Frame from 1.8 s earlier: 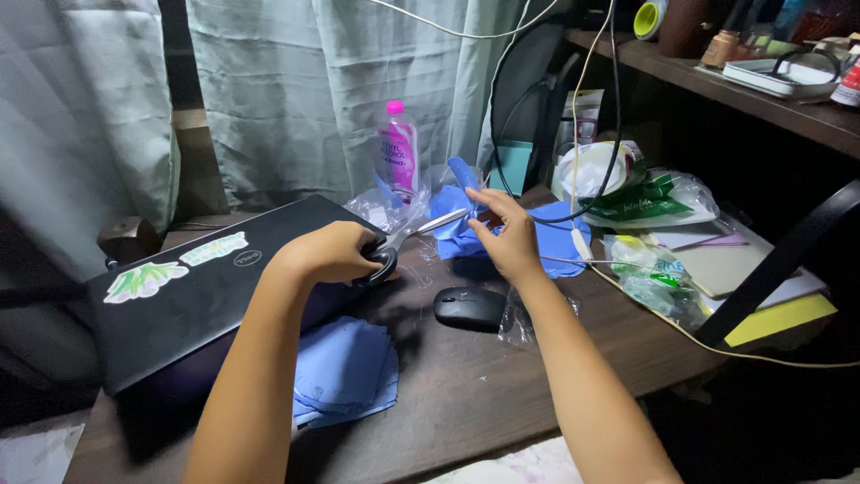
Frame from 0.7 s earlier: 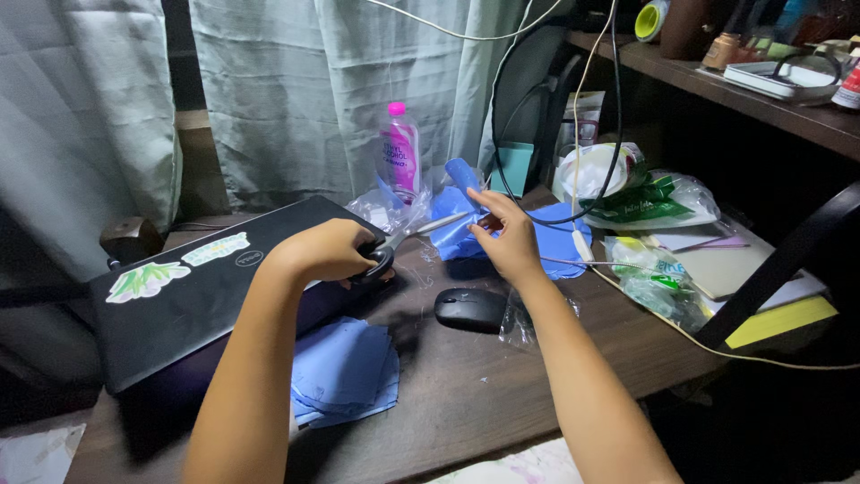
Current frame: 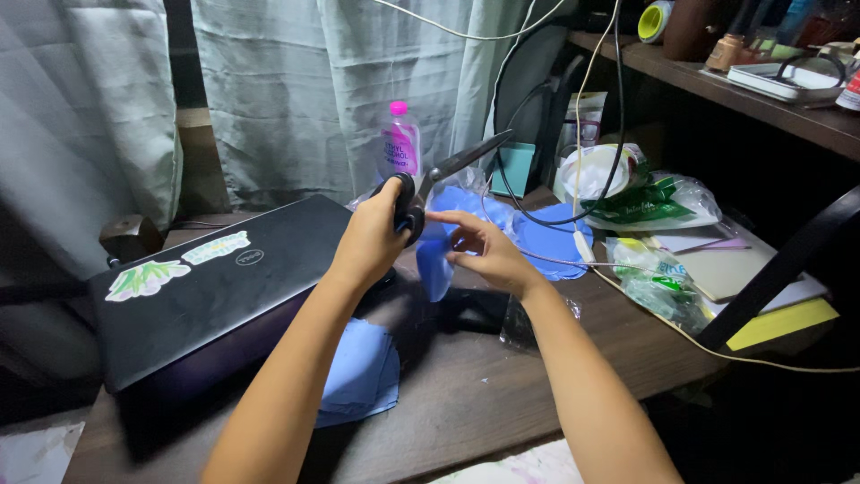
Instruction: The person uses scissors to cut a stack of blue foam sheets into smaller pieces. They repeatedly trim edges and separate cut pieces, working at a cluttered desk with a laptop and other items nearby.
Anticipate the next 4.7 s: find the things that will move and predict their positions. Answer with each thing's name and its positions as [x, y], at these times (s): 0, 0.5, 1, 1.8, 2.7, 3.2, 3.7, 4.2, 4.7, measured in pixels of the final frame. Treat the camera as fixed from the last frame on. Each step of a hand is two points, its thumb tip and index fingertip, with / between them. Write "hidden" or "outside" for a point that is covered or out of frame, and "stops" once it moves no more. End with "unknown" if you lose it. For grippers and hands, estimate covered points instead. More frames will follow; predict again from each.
black-handled scissors: [430, 177] [386, 144] [413, 164] [415, 163] [357, 131] stops
round blue sheet: [434, 258] [407, 222] [423, 236] [444, 252] [342, 362] [350, 358] stops
round blue sheet: hidden hidden hidden hidden [467, 215] [467, 215] [461, 213] [456, 216] [432, 197]
left hand: [416, 218]/[406, 189] [372, 198]/[371, 165] [396, 216]/[396, 195] [418, 215]/[412, 204] [389, 186]/[370, 181] [397, 184]/[379, 179] [396, 185]/[378, 181] [399, 184]/[383, 181] [394, 186]/[374, 180]
right hand: [446, 264]/[428, 218] [451, 261]/[437, 215] [452, 242]/[448, 205] [447, 236]/[448, 234] [338, 337]/[338, 325] [350, 320]/[343, 303] [442, 254]/[436, 227] [469, 222]/[469, 204] [473, 192]/[469, 181]

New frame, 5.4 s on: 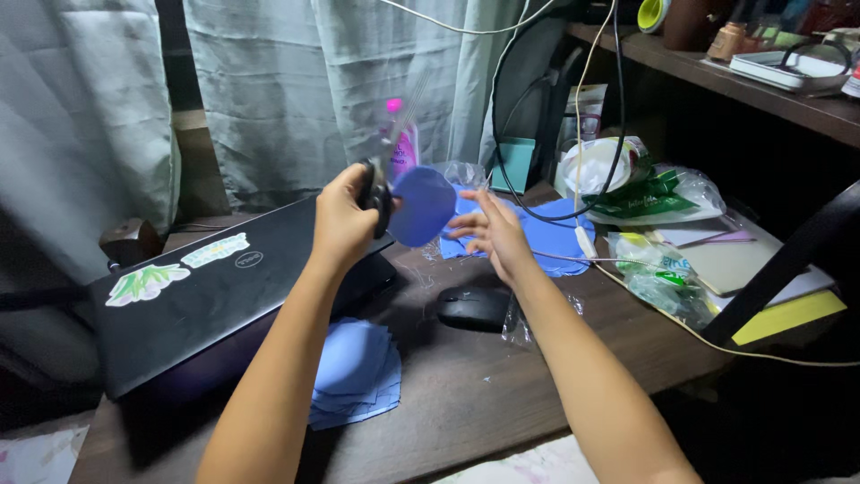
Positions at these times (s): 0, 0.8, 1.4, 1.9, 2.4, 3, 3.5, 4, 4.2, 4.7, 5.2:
black-handled scissors: [384, 149] [403, 161] [410, 166] [445, 214] [447, 215] [451, 216] [451, 216] [458, 209] [447, 206] [453, 211] [451, 214]
round blue sheet: [422, 206] [444, 232] [452, 229] [481, 220] stops
left hand: [394, 203]/[379, 192] [415, 212]/[400, 201] [407, 216]/[383, 200] [433, 253]/[415, 239] [436, 254]/[419, 246] [433, 257]/[422, 247] [438, 260]/[425, 257] [444, 258]/[425, 226] [438, 250]/[419, 226] [441, 256]/[422, 235] [438, 256]/[424, 239]
right hand: [481, 193]/[463, 195] [457, 217]/[449, 205] [479, 201]/[465, 199] [515, 191]/[508, 185] stops

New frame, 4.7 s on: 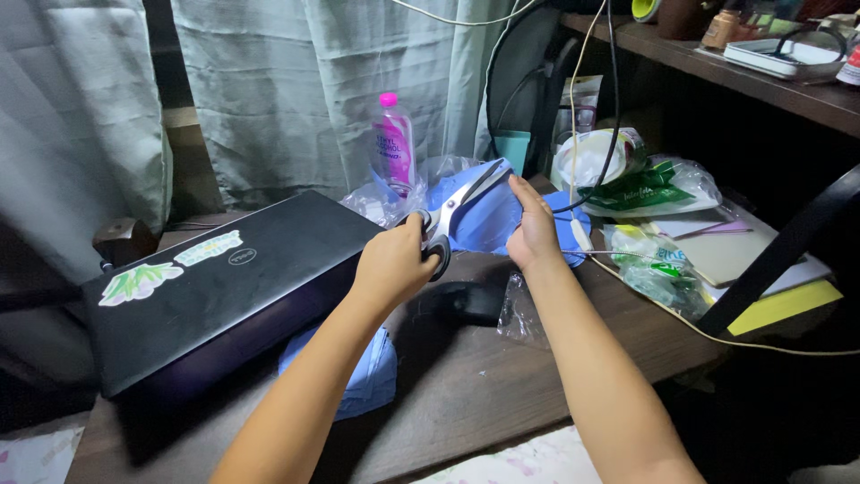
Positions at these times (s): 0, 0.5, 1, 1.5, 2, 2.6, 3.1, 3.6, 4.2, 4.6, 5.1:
black-handled scissors: [449, 206] [447, 209] [415, 154] [426, 166] [432, 170] [453, 192] [435, 206] stops
round blue sheet: [484, 215] [482, 214] [466, 213] [441, 242] [442, 267] [470, 221] [465, 206] stops
left hand: [438, 251]/[418, 231] [435, 252]/[421, 234] [425, 211]/[401, 195] [409, 218]/[406, 183] [416, 222]/[412, 194] [429, 244]/[413, 217] [418, 247]/[402, 228] [419, 252]/[405, 233] [417, 251]/[405, 234] [415, 254]/[403, 238] [423, 254]/[408, 243]
right hand: [515, 179]/[504, 172] [512, 180]/[500, 176] [496, 183]/[488, 176] [444, 230]/[444, 208] [442, 230]/[437, 222] [491, 197]/[480, 195] [504, 183]/[495, 176] stops

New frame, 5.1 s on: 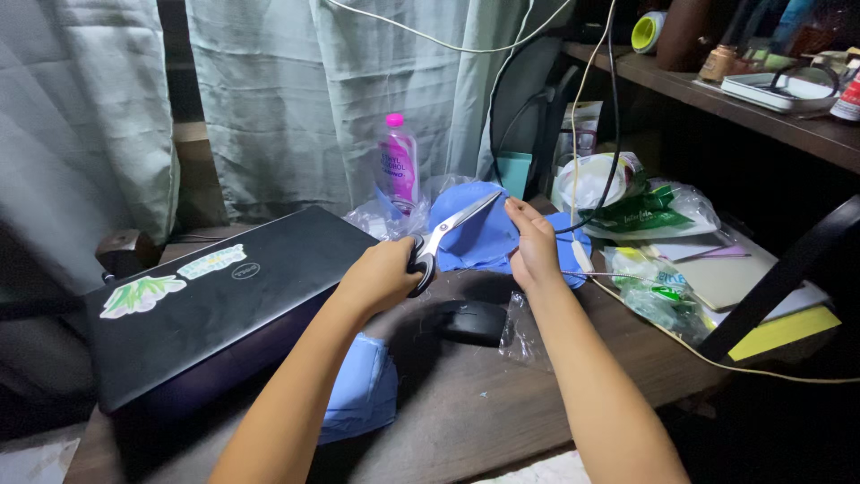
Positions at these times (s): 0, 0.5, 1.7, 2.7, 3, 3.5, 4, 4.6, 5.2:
black-handled scissors: [439, 231] [439, 207] [431, 190] [424, 187] [446, 201] [435, 192] [438, 195] [434, 192] [422, 182]
round blue sheet: [472, 227] [475, 230] [445, 270] [429, 263] [429, 266] [426, 260] [434, 245] stops
left hand: [426, 272]/[411, 261] [446, 260]/[411, 228] [421, 235]/[416, 200] [436, 235]/[416, 223] [423, 243]/[425, 212] [425, 232]/[415, 206] [419, 240]/[417, 209] [419, 236]/[419, 209] [434, 230]/[413, 217]
right hand: [510, 204]/[501, 199] [503, 207]/[496, 202] [455, 234]/[449, 225] [449, 237]/[462, 223] [447, 236]/[443, 239] [456, 230]/[447, 235] [447, 239]/[442, 237] [449, 237]/[443, 234] [451, 236]/[448, 230]

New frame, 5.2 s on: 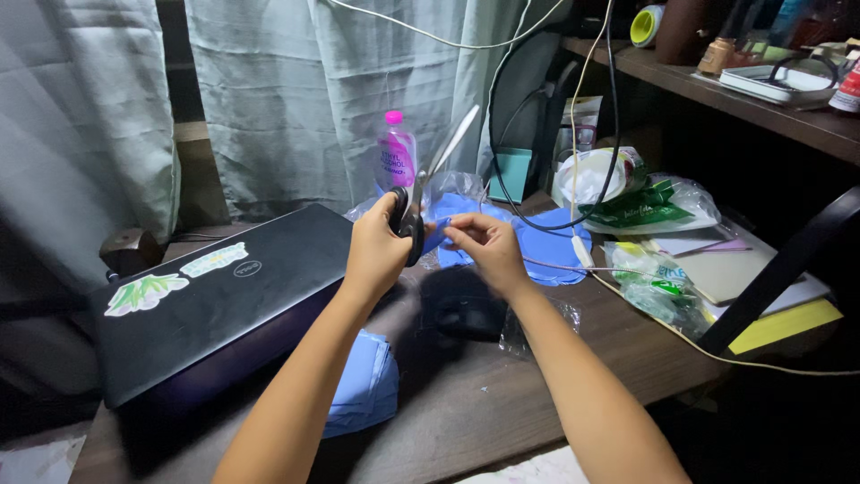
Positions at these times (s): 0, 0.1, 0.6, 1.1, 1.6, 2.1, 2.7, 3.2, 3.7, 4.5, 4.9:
black-handled scissors: [421, 179] [427, 185] [421, 232] [418, 233] [414, 234] [439, 183] [414, 175] [445, 191] [444, 192] [440, 195] [433, 188]
round blue sheet: [434, 237] [442, 226] [464, 220] [462, 217] [460, 216] [438, 262] [433, 249] [441, 245] [441, 247] [435, 257] [434, 242]
left hand: [434, 227]/[412, 214] [431, 230]/[405, 215] [413, 273]/[391, 265] [412, 269]/[399, 275] [400, 272]/[399, 278] [438, 238]/[420, 217] [401, 229]/[398, 201] [421, 239]/[422, 201] [429, 239]/[422, 212] [419, 243]/[425, 212] [414, 236]/[419, 209]
right hand: [450, 233]/[447, 227] [459, 225]/[456, 221] [492, 206]/[488, 203] [494, 204]/[491, 200] [493, 205]/[488, 200] [447, 239]/[446, 233] [450, 231]/[451, 235] [464, 218]/[446, 227] [448, 239]/[446, 239] [451, 232]/[446, 237] [446, 241]/[451, 240]

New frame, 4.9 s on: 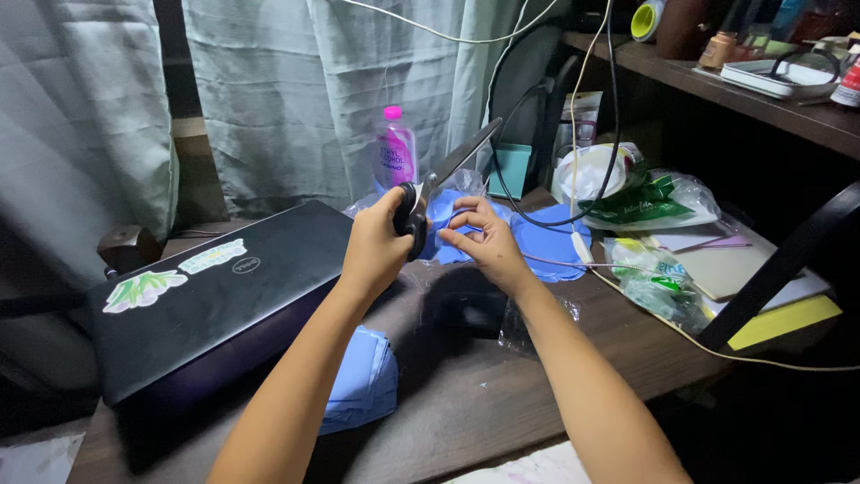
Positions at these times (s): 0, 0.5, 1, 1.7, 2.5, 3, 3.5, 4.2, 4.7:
black-handled scissors: [430, 183] [426, 185] [406, 220] [402, 231] [410, 208] [437, 194] [432, 189] [441, 201] [436, 196]
round blue sheet: [431, 237] [438, 236] [463, 218] [459, 217] [455, 224] [428, 254] [422, 255] [433, 264] [431, 256]
left hand: [412, 231]/[416, 203] [413, 233]/[404, 207] [382, 257]/[369, 252] [389, 266]/[384, 265] [403, 253]/[383, 247] [423, 236]/[415, 209] [410, 234]/[408, 198] [420, 238]/[418, 213] [413, 238]/[413, 207]
right hand: [443, 236]/[449, 235] [455, 225]/[456, 222] [490, 204]/[494, 202] [483, 208]/[486, 205] [474, 215]/[475, 212] [441, 246]/[441, 242] [439, 245]/[443, 243] [448, 230]/[444, 240] [449, 235]/[445, 241]

